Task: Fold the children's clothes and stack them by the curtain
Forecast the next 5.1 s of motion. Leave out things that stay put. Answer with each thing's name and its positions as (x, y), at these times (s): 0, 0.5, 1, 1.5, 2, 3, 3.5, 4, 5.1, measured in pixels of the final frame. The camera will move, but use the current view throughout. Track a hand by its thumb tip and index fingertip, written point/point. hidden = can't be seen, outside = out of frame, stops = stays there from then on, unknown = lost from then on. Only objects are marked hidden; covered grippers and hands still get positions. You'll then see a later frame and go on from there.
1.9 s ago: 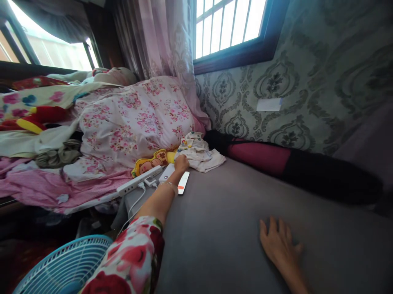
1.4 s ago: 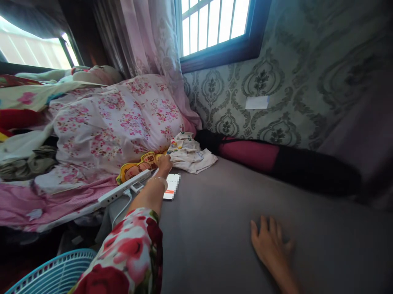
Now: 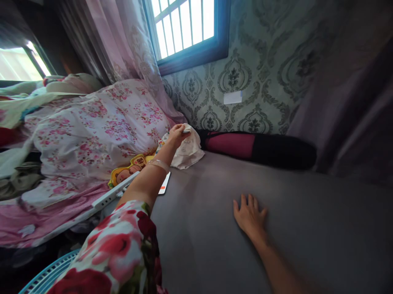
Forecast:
white baby shirt with blue trim: (189, 145) (221, 148) (255, 164) (261, 182) (264, 193) (265, 198) (262, 195) (266, 194) (253, 202)
left hand: (186, 124)/(184, 126) (216, 118)/(214, 120) (258, 133)/(252, 137) (246, 150)/(243, 150) (258, 164)/(259, 171) (280, 179)/(278, 182) (264, 171)/(263, 173) (249, 191)/(246, 188) (228, 151)/(227, 152)
right hand: (237, 202)/(243, 196) (241, 199)/(242, 193) (260, 183)/(259, 173) (292, 175)/(288, 185) (282, 178)/(281, 178) (289, 179)/(280, 174) (287, 180)/(282, 181) (289, 180)/(286, 181) (320, 170)/(311, 171)

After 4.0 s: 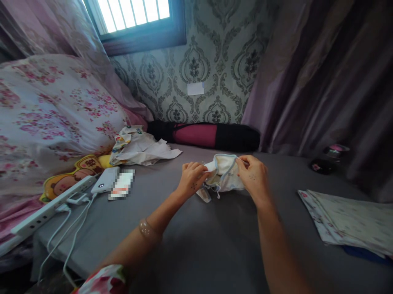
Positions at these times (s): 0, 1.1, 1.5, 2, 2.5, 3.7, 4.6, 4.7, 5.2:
white baby shirt with blue trim: (223, 174) (208, 185) (209, 165) (211, 175) (216, 177) (220, 168) (211, 219) (213, 210) (215, 207)
left hand: (209, 174)/(208, 172) (182, 138)/(184, 140) (177, 139)/(180, 141) (190, 144)/(188, 145) (194, 144)/(192, 146) (198, 141)/(198, 142) (185, 157)/(189, 160) (191, 165)/(193, 169) (198, 172)/(199, 173)
right hand: (237, 158)/(236, 161) (251, 147)/(248, 148) (249, 151)/(248, 154) (242, 151)/(242, 152) (248, 151)/(248, 152) (245, 141)/(246, 145) (246, 164)/(242, 165) (238, 171)/(236, 174) (232, 179)/(232, 180)

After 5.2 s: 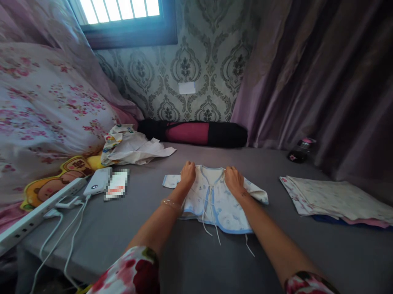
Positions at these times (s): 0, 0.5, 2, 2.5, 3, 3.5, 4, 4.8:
white baby shirt with blue trim: (212, 198) (212, 198) (210, 185) (210, 185) (210, 185) (209, 185) stops
left hand: (194, 167)/(195, 168) (199, 166)/(197, 168) (170, 168)/(170, 168) (173, 173)/(169, 173) (165, 161)/(165, 161) (183, 161)/(181, 158) (221, 171)/(225, 169) (232, 174)/(231, 168)
right hand: (226, 171)/(226, 172) (222, 169)/(224, 171) (251, 173)/(251, 174) (250, 184)/(249, 182) (256, 176)/(250, 174) (249, 186)/(243, 184) (253, 186)/(255, 186) (260, 169)/(260, 166)

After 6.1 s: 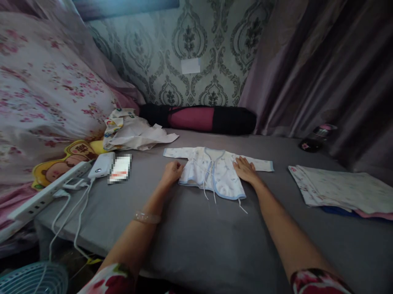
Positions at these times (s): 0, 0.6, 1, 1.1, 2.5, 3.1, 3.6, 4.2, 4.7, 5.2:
left hand: (183, 166)/(181, 168) (186, 174)/(180, 181) (183, 175)/(176, 181) (181, 176)/(175, 179) (208, 174)/(208, 176) (202, 172)/(205, 168) (209, 179)/(211, 168) (207, 180)/(211, 176) (213, 184)/(215, 175) (210, 177)/(212, 174)
right hand: (235, 163)/(235, 158) (238, 182)/(239, 182) (237, 184)/(238, 182) (237, 184)/(238, 182) (217, 169)/(217, 171) (210, 175)/(205, 173) (234, 195)/(233, 189) (243, 203)/(236, 203) (221, 180)/(225, 170) (216, 160)/(209, 159)

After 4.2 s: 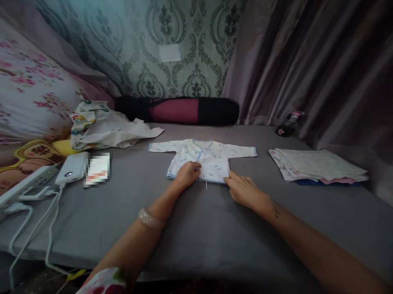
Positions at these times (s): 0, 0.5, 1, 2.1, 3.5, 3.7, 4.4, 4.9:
left hand: (198, 170)/(201, 166) (204, 173)/(205, 164) (200, 166)/(202, 164) (197, 168)/(200, 164) (201, 164)/(202, 161) stops
right hand: (233, 186)/(227, 188) (211, 169)/(214, 159) (205, 150)/(198, 150) (200, 145)/(197, 143) (206, 151)/(203, 150) (204, 157)/(202, 151) (209, 139)/(206, 139) (213, 142)/(215, 143)

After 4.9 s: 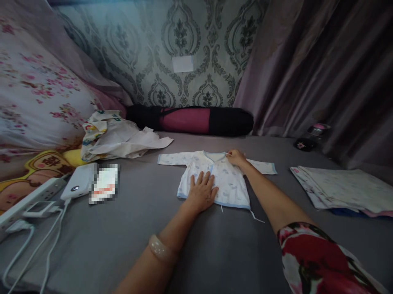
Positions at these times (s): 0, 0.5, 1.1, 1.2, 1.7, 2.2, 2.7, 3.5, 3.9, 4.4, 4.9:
left hand: (217, 189)/(215, 177) (218, 189)/(215, 177) (187, 175)/(183, 178) (187, 176)/(184, 178) (187, 178)/(179, 183) (185, 184)/(180, 184) (195, 181)/(193, 181) (210, 195)/(215, 188) (202, 183)/(206, 185) (211, 183)/(213, 174) (226, 169)/(228, 163)
right hand: (226, 155)/(227, 156) (221, 157)/(222, 156) (199, 153)/(198, 152) (200, 153)/(199, 152) (200, 152)/(198, 150) (209, 175)/(214, 166) (212, 174)/(211, 168) (220, 190)/(215, 182) (217, 183)/(213, 183) (212, 187)/(212, 176) (232, 164)/(234, 158)

